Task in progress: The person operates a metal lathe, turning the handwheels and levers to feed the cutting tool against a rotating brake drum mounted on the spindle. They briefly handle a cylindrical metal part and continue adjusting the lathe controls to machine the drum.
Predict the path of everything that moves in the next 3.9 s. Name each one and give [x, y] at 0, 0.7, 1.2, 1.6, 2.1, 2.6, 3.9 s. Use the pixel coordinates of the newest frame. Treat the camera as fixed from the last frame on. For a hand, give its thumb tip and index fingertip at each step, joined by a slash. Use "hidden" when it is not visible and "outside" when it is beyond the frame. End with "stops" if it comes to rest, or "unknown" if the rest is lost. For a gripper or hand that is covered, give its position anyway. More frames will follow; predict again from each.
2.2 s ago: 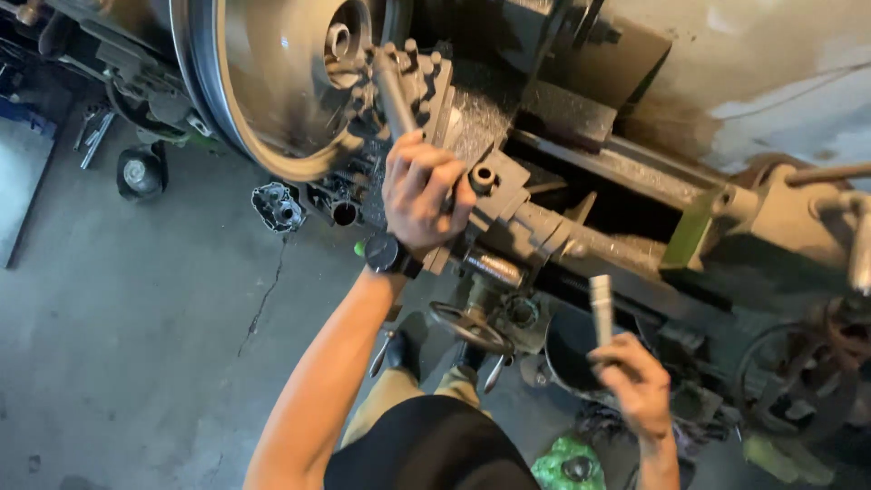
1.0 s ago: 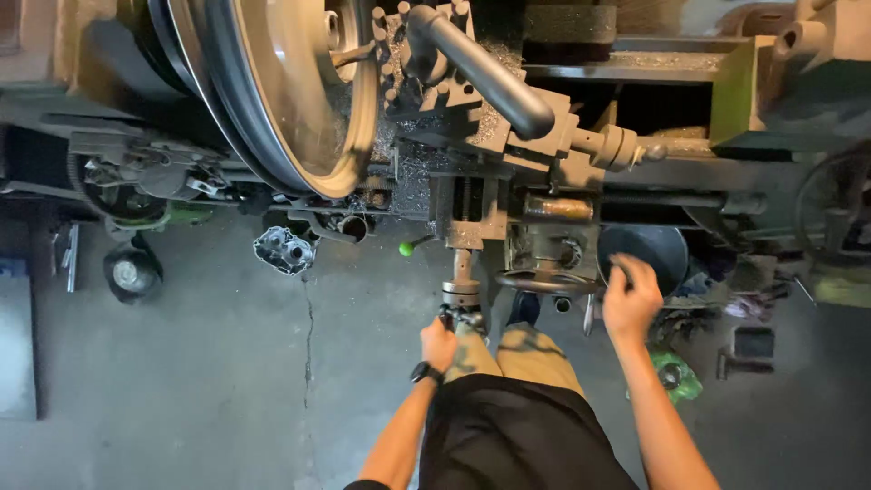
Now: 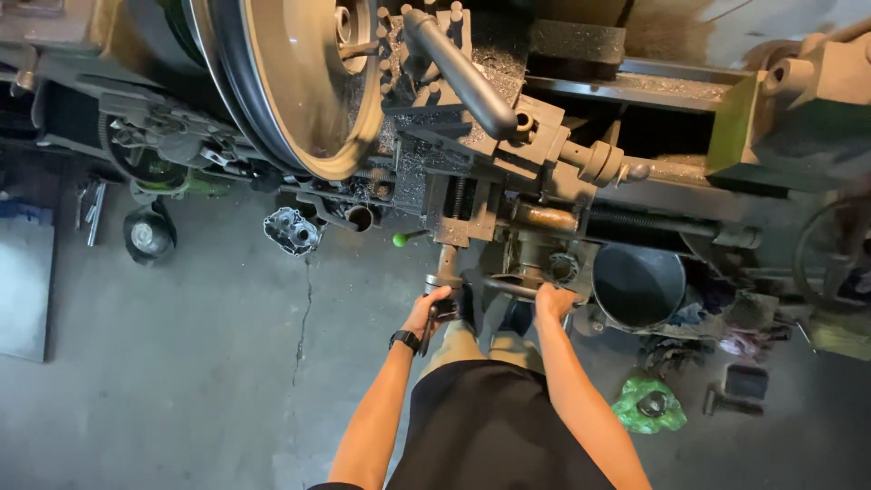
left hand: [444, 289]/[450, 288] [448, 290]/[449, 289] [454, 289]/[448, 292] [458, 288]/[448, 290] [457, 289]/[446, 289] [454, 290]/[444, 288] [520, 270]/[498, 285]
right hand: [548, 284]/[581, 295] [558, 287]/[560, 286] [558, 287]/[562, 290] [558, 287]/[567, 292] [562, 286]/[564, 290] [563, 286]/[564, 288] [524, 288]/[543, 289]

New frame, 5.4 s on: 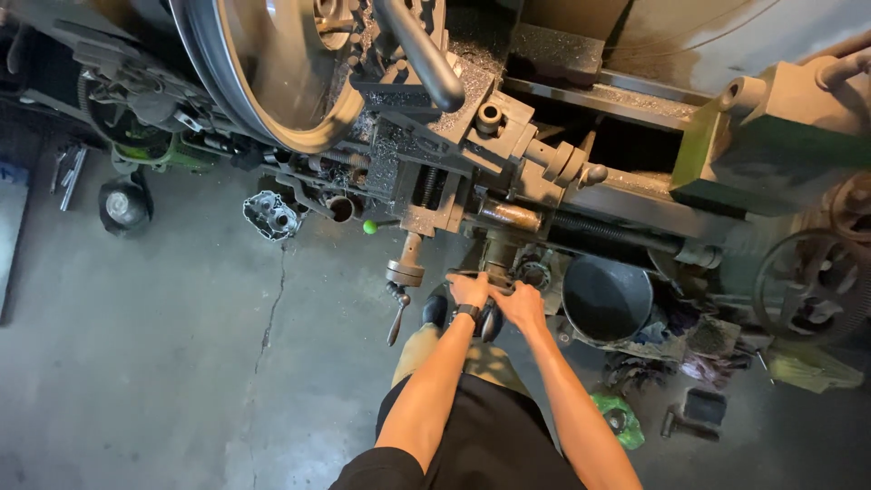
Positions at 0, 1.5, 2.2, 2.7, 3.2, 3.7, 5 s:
left hand: [483, 272]/[447, 276] [483, 269]/[448, 272] [468, 268]/[454, 273] [495, 274]/[492, 287] [483, 272]/[485, 281] stops
right hand: [489, 289]/[515, 292] [486, 285]/[510, 288] [503, 293]/[518, 295] [492, 288]/[514, 293] [494, 289]/[515, 288] [502, 292]/[516, 296] [510, 297]/[526, 283]

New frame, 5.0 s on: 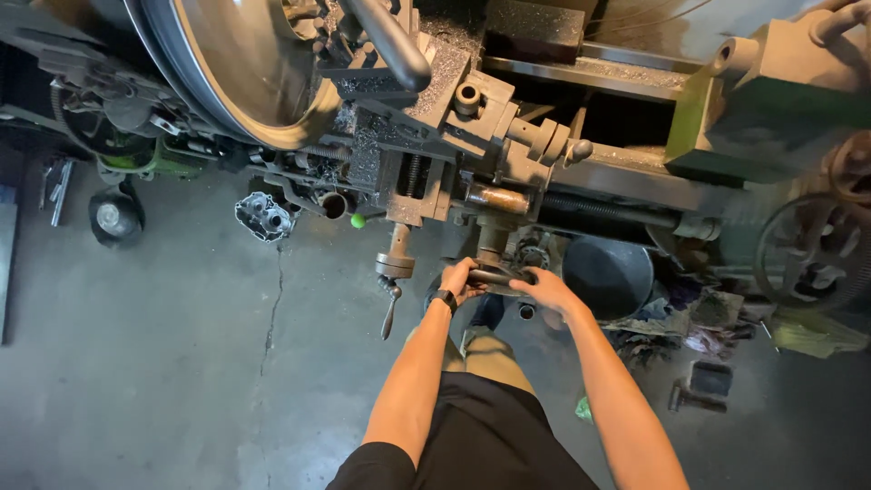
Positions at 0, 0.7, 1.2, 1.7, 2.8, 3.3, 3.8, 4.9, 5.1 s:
right hand: [508, 284]/[524, 269] [493, 280]/[516, 280] [484, 275]/[507, 278] [499, 281]/[510, 276] [483, 278]/[502, 277] [483, 280]/[504, 274] [502, 283]/[511, 285] [478, 273]/[497, 275] [481, 276]/[502, 272]

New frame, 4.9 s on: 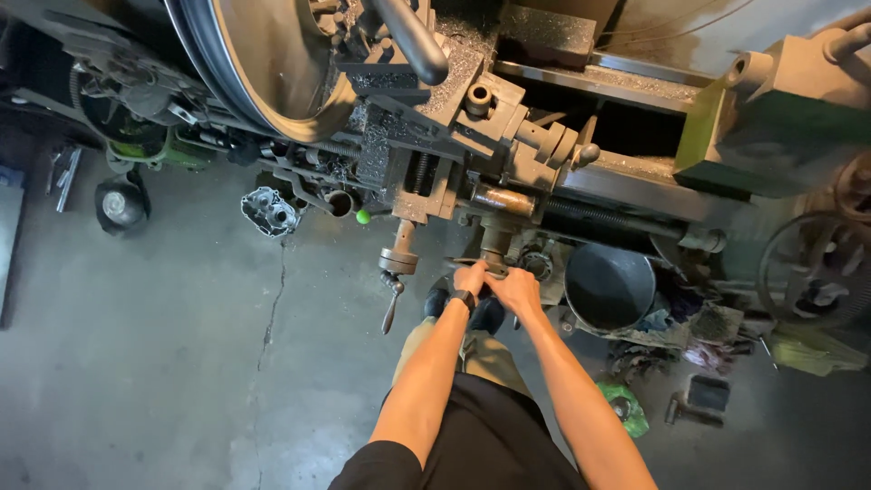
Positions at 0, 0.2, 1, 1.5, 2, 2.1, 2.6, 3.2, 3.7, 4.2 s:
left hand: [485, 263]/[480, 272] [481, 261]/[482, 270] [468, 258]/[473, 267] [494, 266]/[469, 278] [487, 266]/[480, 278] [485, 266]/[478, 278] [478, 263]/[480, 273] [469, 260]/[470, 269] [462, 256]/[461, 271] [461, 285]/[451, 275]
right hand: [481, 273]/[500, 276] [484, 277]/[504, 274] [496, 282]/[513, 286] [489, 280]/[508, 281] [483, 277]/[506, 278] [480, 275]/[506, 278] [498, 284]/[515, 272] [495, 283]/[515, 286] [487, 280]/[511, 284] [485, 280]/[514, 288]

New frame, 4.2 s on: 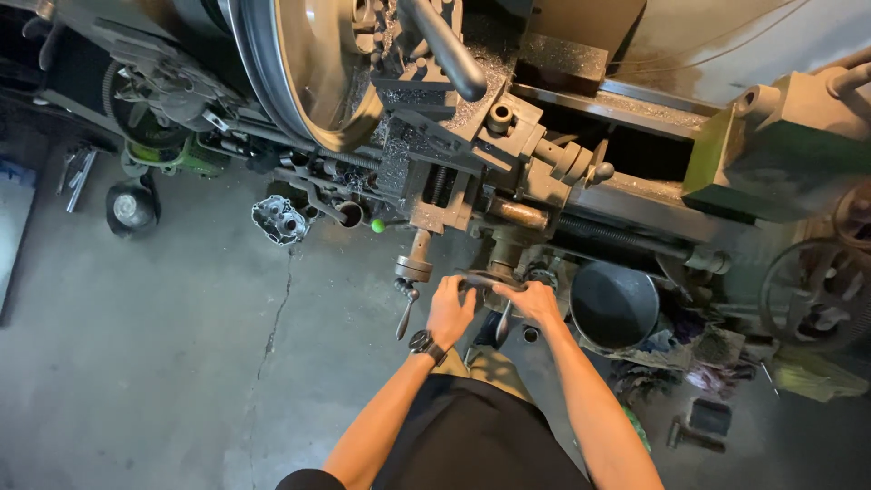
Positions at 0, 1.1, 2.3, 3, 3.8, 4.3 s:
left hand: [473, 292]/[463, 282] [411, 311]/[397, 285] [410, 314]/[399, 286] [410, 312]/[399, 285] [392, 298]/[421, 307] [379, 291]/[426, 312]
right hand: [496, 289]/[522, 298] [487, 285]/[520, 295] [476, 283]/[508, 294] [468, 280]/[500, 285] [526, 281]/[536, 295] [540, 293]/[543, 300]

